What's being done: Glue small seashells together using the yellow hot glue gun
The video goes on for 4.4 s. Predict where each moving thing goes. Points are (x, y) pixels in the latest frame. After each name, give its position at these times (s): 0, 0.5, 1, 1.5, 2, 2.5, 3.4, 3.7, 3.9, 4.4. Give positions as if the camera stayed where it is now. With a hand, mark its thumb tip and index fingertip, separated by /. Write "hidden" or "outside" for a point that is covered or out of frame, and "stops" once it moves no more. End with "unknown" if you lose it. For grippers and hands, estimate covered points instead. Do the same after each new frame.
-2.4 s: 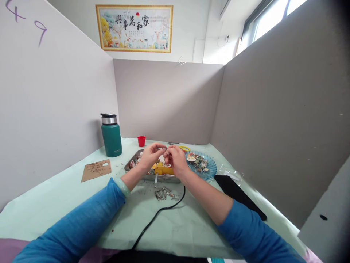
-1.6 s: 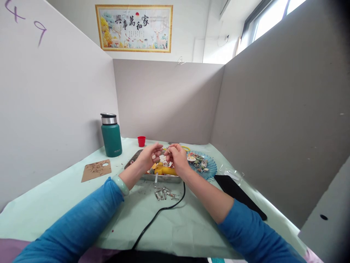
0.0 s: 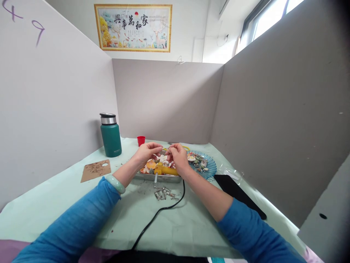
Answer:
small seashell craft piece: (166, 150) (165, 150) (165, 148) (165, 147) (165, 147) (161, 140) (162, 151) stops
left hand: (164, 148)/(162, 149) (166, 150)/(163, 150) (165, 149)/(166, 149) (165, 148)/(165, 147) (165, 149)/(165, 147) (160, 142)/(161, 140) (164, 152)/(161, 152) (164, 155)/(161, 154) stops
right hand: (170, 150)/(171, 147) (169, 151)/(169, 149) (167, 149)/(168, 148) (166, 148)/(168, 146) (166, 148)/(168, 147) (164, 142)/(162, 140) (164, 151)/(164, 149) (163, 154)/(163, 152) stops

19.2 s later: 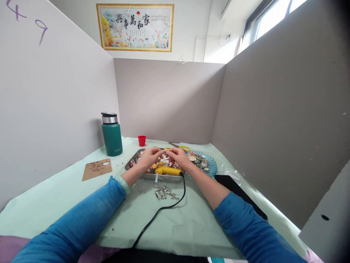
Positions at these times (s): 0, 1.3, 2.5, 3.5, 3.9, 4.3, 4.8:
right hand: (166, 152)/(168, 156) (168, 160)/(166, 159) (167, 157)/(167, 156) (163, 154)/(165, 153) (167, 151)/(166, 155) stops

